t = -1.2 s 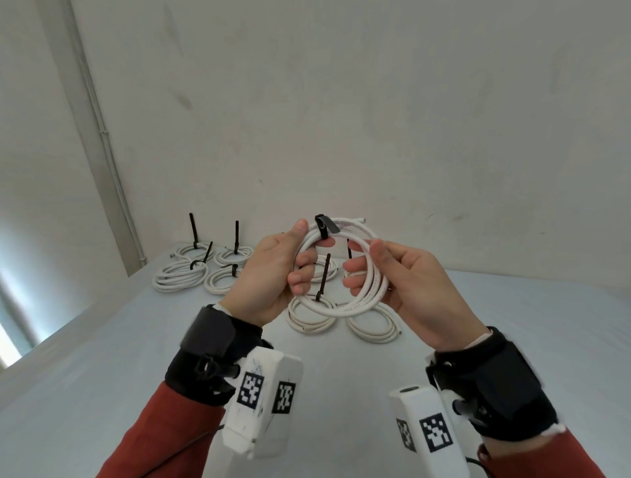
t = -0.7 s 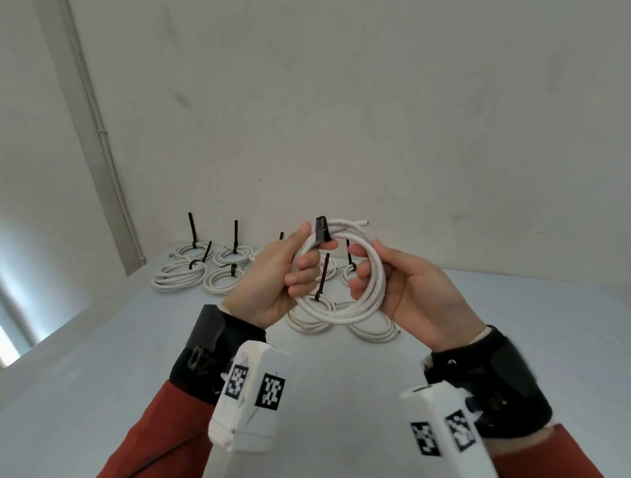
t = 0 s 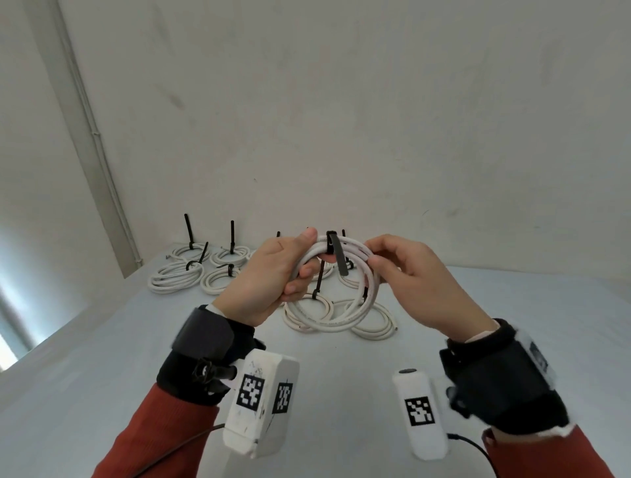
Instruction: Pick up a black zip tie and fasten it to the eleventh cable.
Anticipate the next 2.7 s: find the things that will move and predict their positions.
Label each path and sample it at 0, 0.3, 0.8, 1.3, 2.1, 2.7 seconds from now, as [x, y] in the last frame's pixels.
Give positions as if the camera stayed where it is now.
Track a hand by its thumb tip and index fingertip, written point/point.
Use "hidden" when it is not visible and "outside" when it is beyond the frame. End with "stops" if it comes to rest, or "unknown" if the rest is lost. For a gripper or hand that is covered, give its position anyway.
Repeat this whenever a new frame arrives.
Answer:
coiled white cable with black zip tie: [331, 284] [334, 283] [348, 265] [392, 276] [409, 280] [410, 281]
left hand: [314, 229]/[338, 263] [309, 228]/[335, 254] [317, 251]/[317, 243] [384, 278]/[364, 264] [397, 286]/[389, 282] [404, 284]/[399, 273]
right hand: [369, 256]/[353, 259] [377, 258]/[352, 246] [377, 253]/[366, 245] [411, 289]/[404, 276] [422, 282]/[426, 287] [431, 292]/[434, 293]

